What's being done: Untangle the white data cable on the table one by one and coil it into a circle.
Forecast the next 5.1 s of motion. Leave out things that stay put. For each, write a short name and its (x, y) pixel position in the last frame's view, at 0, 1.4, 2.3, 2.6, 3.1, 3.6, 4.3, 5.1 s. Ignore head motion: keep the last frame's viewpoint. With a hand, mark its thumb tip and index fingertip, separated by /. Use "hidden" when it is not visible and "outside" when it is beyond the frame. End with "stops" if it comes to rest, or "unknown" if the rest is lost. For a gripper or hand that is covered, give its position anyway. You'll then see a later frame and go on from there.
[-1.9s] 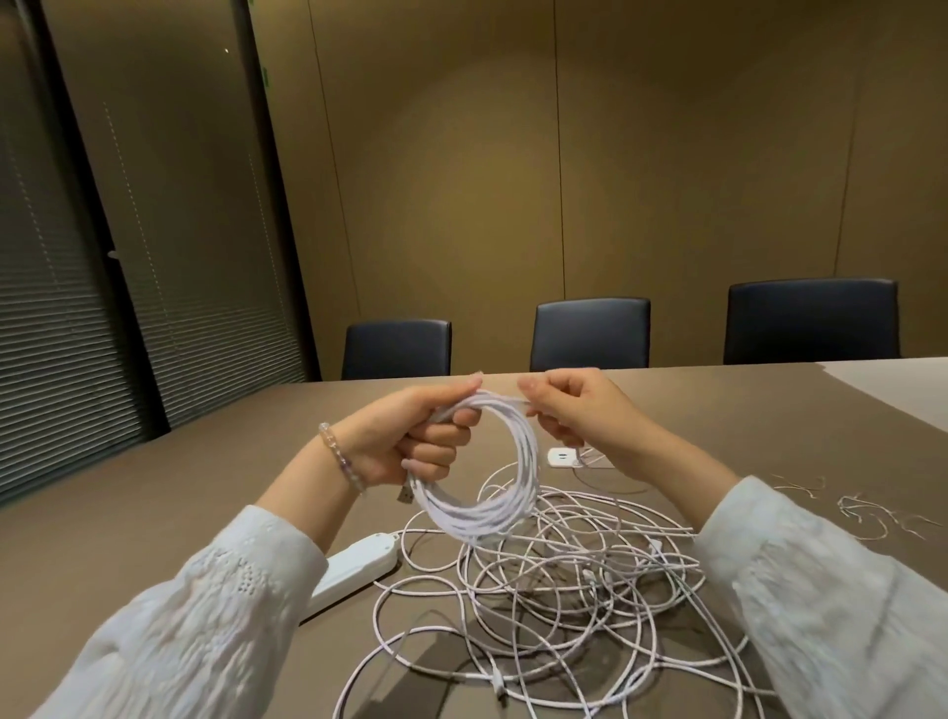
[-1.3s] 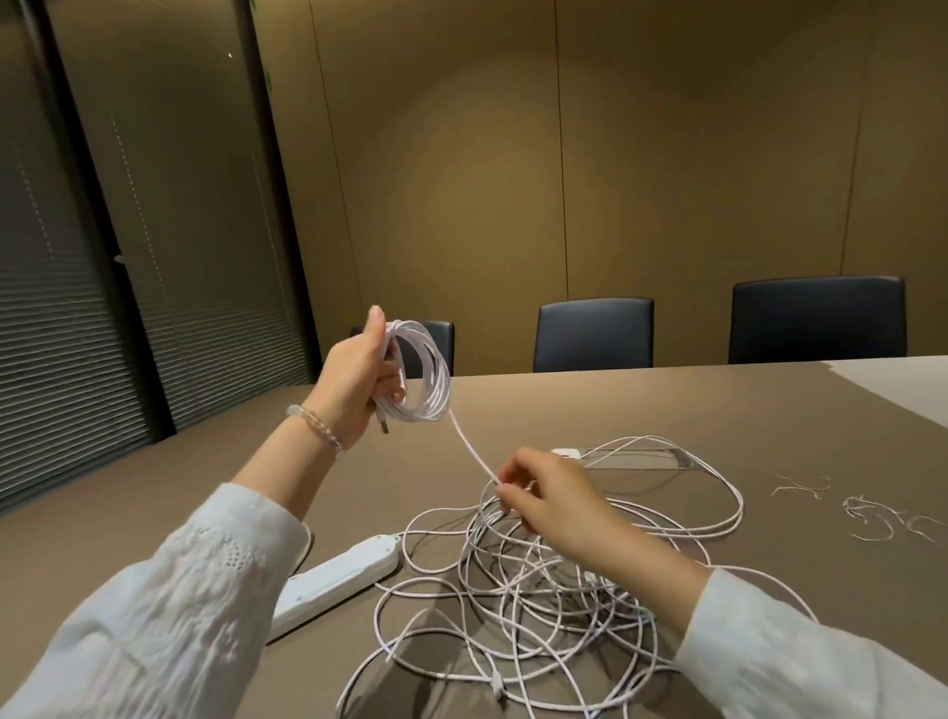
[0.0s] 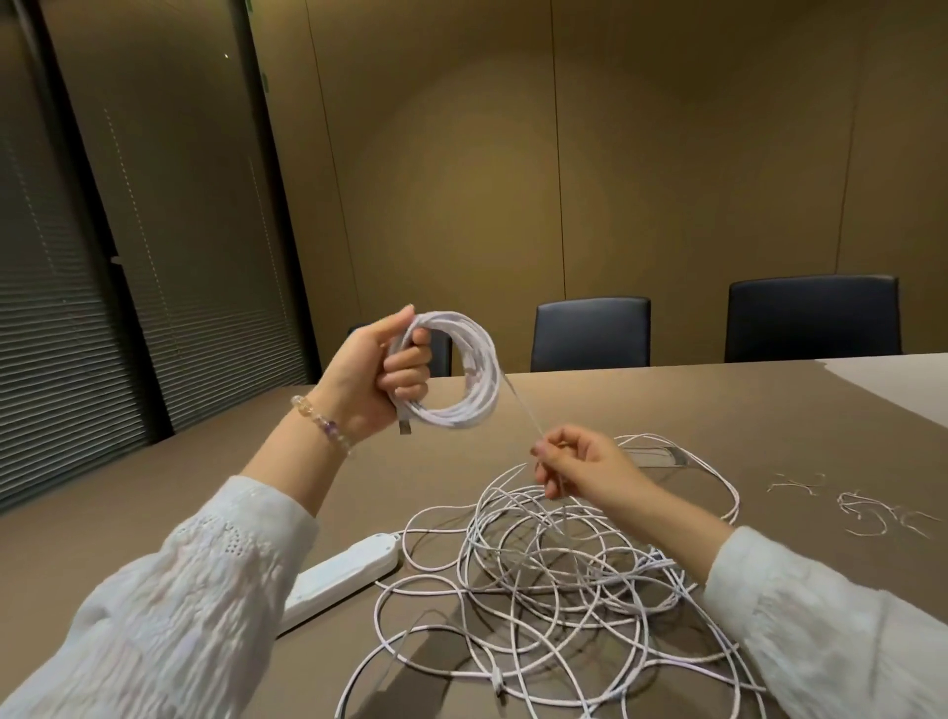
white data cable: (447, 371) (524, 531) (799, 511) (818, 535) (799, 555) (788, 550) (808, 552) (830, 551)
white twist tie: hidden hidden hidden hidden (846, 522) (851, 426) (797, 482) (810, 477)
left hand: (417, 308)/(417, 339) (541, 428)/(524, 483) (818, 431)/(818, 461) (833, 471)/(829, 489) (802, 490)/(791, 513) (763, 482)/(774, 510) (776, 472)/(787, 511) (809, 475)/(816, 497)
right hand: (536, 450)/(533, 459) (540, 438)/(541, 441) (816, 487)/(809, 441) (856, 482)/(824, 482) (854, 533)/(848, 529) (844, 416)/(863, 421) (795, 474)/(809, 481) (814, 477)/(808, 478)

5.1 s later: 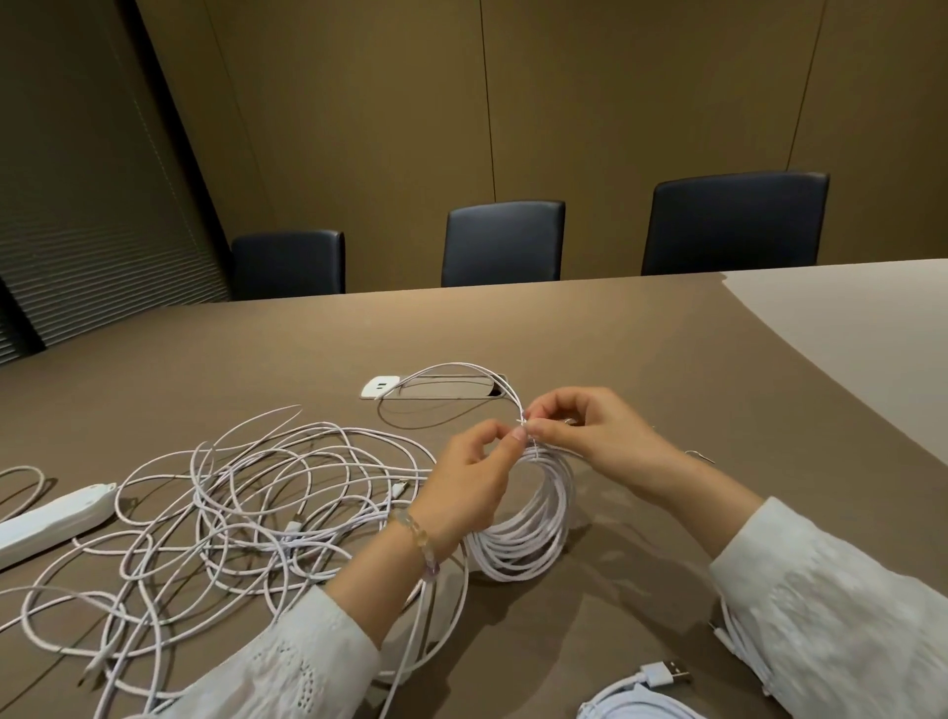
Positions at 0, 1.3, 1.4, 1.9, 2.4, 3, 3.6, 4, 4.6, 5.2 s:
white data cable: (518, 513) (522, 550) (518, 563) (516, 577) (503, 444) (528, 486) (542, 449) (535, 487) (530, 491) (553, 531)
white twist tie: (524, 426) (528, 464) (526, 475) (535, 493) (546, 438) (548, 429) hidden hidden hidden (575, 596)
left hand: (521, 425)/(525, 449) (533, 478)/(516, 480) (529, 485)/(508, 492) (545, 509)/(527, 505) (546, 462)/(530, 457) (553, 455)/(529, 415) (529, 472)/(523, 437) (525, 442)/(532, 441) (524, 470)/(525, 473) (542, 513)/(557, 514)
right hand: (525, 426)/(527, 427) (537, 464)/(535, 465) (533, 473)/(532, 475) (535, 483)/(535, 486) (552, 437)/(548, 436) (552, 420)/(527, 409) (569, 385)/(561, 417) (552, 432)/(535, 386) (565, 432)/(549, 437) (629, 461)/(616, 453)

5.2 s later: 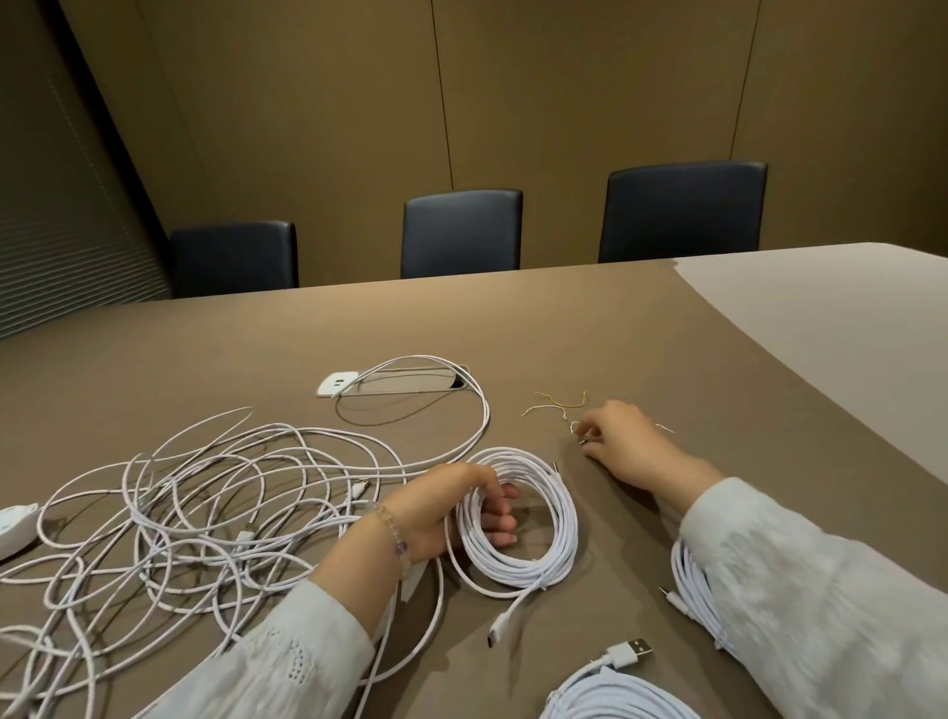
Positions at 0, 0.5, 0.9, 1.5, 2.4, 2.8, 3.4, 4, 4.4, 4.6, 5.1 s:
white data cable: (517, 520) (513, 523) (509, 520) (516, 518) (514, 523) (516, 519) (532, 534) (522, 553) (524, 540) (523, 535) (526, 528)
white twist tie: (541, 584) (547, 582) (543, 574) (541, 575) (523, 584) (516, 581) (512, 600) (507, 597) (500, 591) (499, 587) (505, 581)
white twist tie: (578, 430) (573, 413) (575, 408) (499, 451) (504, 449) (529, 450) (518, 451) (472, 489) (497, 470) (496, 465) (500, 459)
left hand: (506, 504)/(521, 503) (500, 481)/(519, 510) (493, 469)/(516, 499) (495, 448)/(515, 481) (502, 438)/(516, 473) (501, 459)/(522, 483) (522, 458)/(521, 488) (499, 470)/(493, 484) (496, 468)/(518, 485) (497, 463)/(521, 475) (501, 449)/(487, 454)
right hand: (590, 445)/(577, 438) (588, 388)/(584, 393) (598, 381)/(594, 388) (503, 448)/(504, 456) (510, 454)/(499, 448) (536, 458)/(529, 456) (511, 432)/(501, 426) (483, 499)/(478, 503) (494, 478)/(501, 474) (494, 475)/(498, 470) (503, 467)/(504, 463)

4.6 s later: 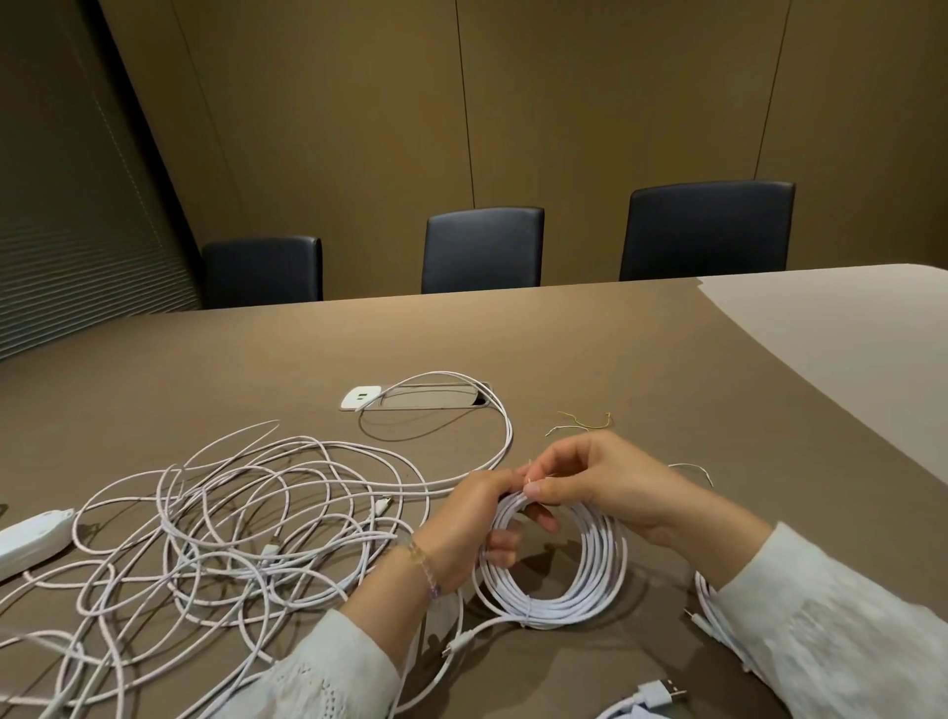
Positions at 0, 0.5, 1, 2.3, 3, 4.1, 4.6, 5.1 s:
white data cable: (551, 560) (554, 554) (550, 538) (544, 546) (538, 556) (546, 542) (561, 502) (570, 519)
white twist tie: (526, 614) (532, 608) (520, 588) (493, 585) (483, 587) hidden hidden hidden
white twist tie: (524, 488) (527, 481) (529, 470) (540, 466) (530, 470) (540, 469) (557, 437) (548, 449)
left hand: (525, 485)/(549, 498) (528, 471)/(514, 475) (538, 485)/(546, 483) (541, 476)/(556, 485) (540, 486)/(542, 496) (564, 497)/(561, 483) (575, 462)/(554, 412) (557, 468)/(547, 425)
right hand: (522, 497)/(527, 493) (531, 489)/(532, 486) (534, 473)/(534, 469) (545, 477)/(542, 472) (531, 474)/(531, 476) (548, 463)/(533, 471) (561, 426)/(561, 420) (555, 449)/(536, 434)

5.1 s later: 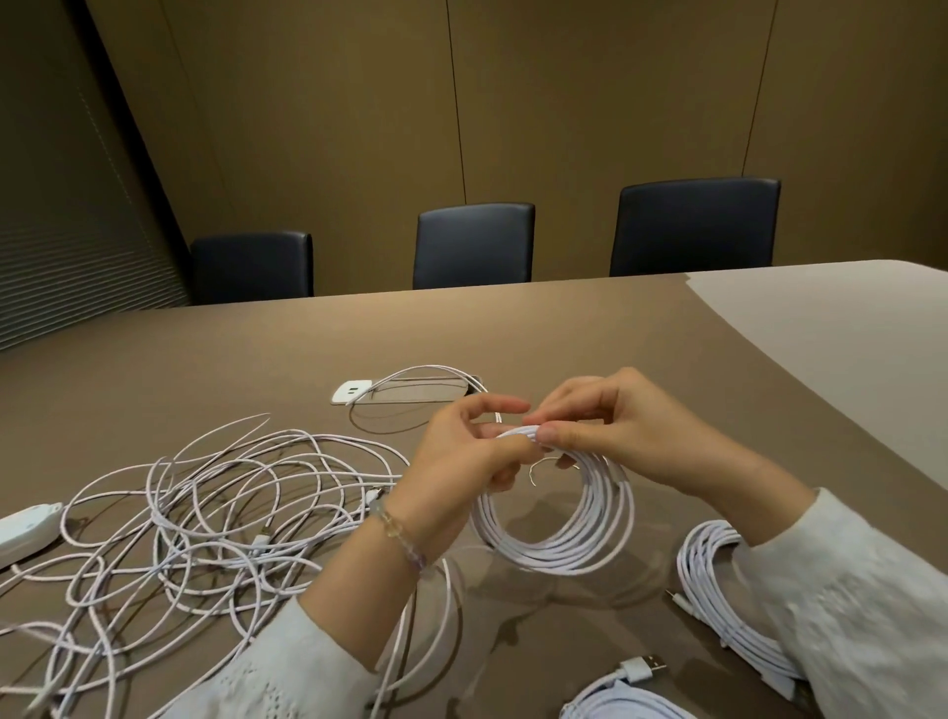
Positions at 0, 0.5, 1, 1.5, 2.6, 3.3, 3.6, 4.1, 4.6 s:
white data cable: (555, 504) (595, 575) (605, 538) stops
white twist tie: (533, 436) (577, 525) hidden hidden hidden hidden hidden hidden hidden
left hand: (542, 454)/(533, 413) (542, 540)/(539, 536) (307, 605)/(309, 605) outside outside outside outside outside outside
right hand: (540, 435)/(522, 421) (576, 533)/(570, 522) (363, 668)/(350, 660) outside outside outside outside outside (92, 558)/(91, 601)

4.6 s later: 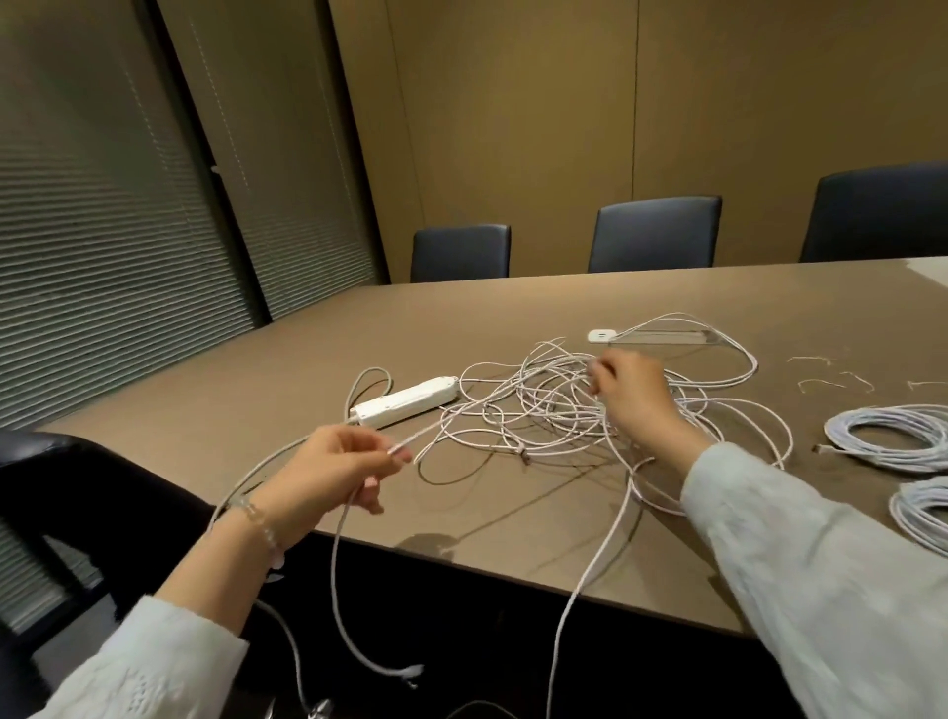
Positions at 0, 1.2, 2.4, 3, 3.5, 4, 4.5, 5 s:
white data cable: (407, 442) (458, 386) (406, 344) (416, 341) (458, 393) (478, 405) (422, 344) (444, 328)
left hand: (404, 464)/(409, 467) (473, 368)/(474, 378) (348, 309)/(360, 327) (376, 313)/(387, 335) (464, 350)/(463, 379) (462, 357)/(456, 378) (381, 300)/(388, 320) (396, 309)/(405, 327)
right hand: (591, 365)/(589, 388) (470, 385)/(470, 390) (515, 422)/(514, 448) (489, 416)/(496, 423) (476, 353)/(485, 364) (489, 379)/(476, 353) (553, 394)/(552, 398) (526, 349)/(533, 362)

